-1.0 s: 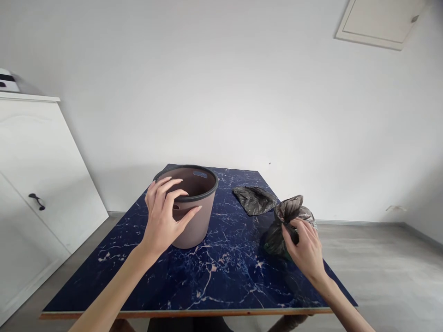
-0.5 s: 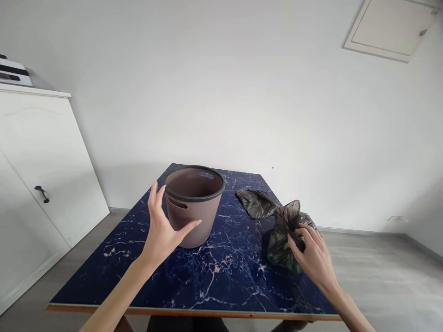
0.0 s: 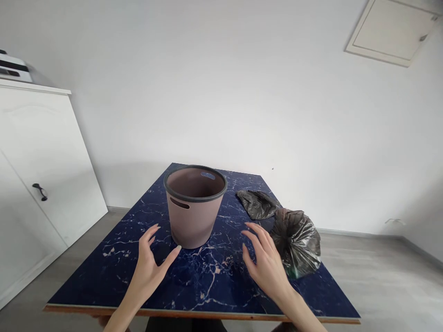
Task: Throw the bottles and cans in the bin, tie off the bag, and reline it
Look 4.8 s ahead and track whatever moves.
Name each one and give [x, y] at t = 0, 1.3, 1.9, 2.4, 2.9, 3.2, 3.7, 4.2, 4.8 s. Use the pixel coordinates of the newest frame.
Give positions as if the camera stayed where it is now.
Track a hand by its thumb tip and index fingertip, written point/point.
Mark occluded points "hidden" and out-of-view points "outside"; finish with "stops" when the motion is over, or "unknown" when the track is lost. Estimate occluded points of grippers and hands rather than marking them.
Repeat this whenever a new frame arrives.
empty black bin liner: [257, 205] [234, 252] [231, 265] [173, 299] [184, 306] [196, 311] [193, 311] [198, 324] [220, 311]
left hand: [175, 245]/[157, 226] [200, 273]/[199, 273] [213, 281]/[201, 303] unknown
right hand: [246, 245]/[243, 230] [250, 255]/[247, 246] [245, 314]/[239, 299] [236, 264]/[243, 246] [232, 284]/[231, 253] [231, 316]/[218, 328] outside/[204, 315] [213, 294]/[218, 304] [221, 277]/[231, 295]

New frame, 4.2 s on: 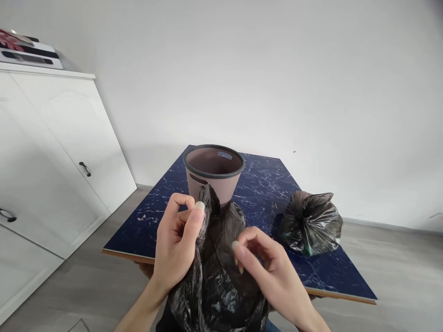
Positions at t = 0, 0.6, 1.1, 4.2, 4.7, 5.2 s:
mauve plastic waste bin: [214, 179] [214, 179] [214, 179] [240, 191] [249, 214] [218, 193]
empty black bin liner: [216, 267] [234, 261] [236, 265] hidden hidden [277, 203]
left hand: [203, 204]/[196, 219] [217, 198]/[206, 200] [217, 207]/[208, 198] [227, 185]/[232, 156] [229, 191]/[238, 156] [201, 174]/[207, 148]
right hand: [228, 250]/[232, 259] [236, 236]/[244, 253] [221, 227]/[233, 238] unknown

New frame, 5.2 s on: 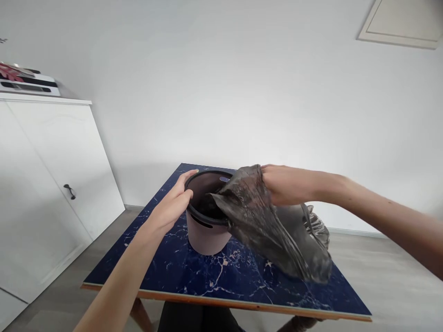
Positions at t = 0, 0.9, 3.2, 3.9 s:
mauve plastic waste bin: [209, 214] [208, 222] [212, 213] [261, 186]
empty black bin liner: [263, 221] [242, 206] [212, 200] [262, 173]
left hand: [193, 196]/[198, 171] [228, 176]/[229, 186] unknown
right hand: [250, 189]/[255, 187] [240, 219]/[221, 187] [220, 223]/[216, 209] [261, 175]/[263, 175]

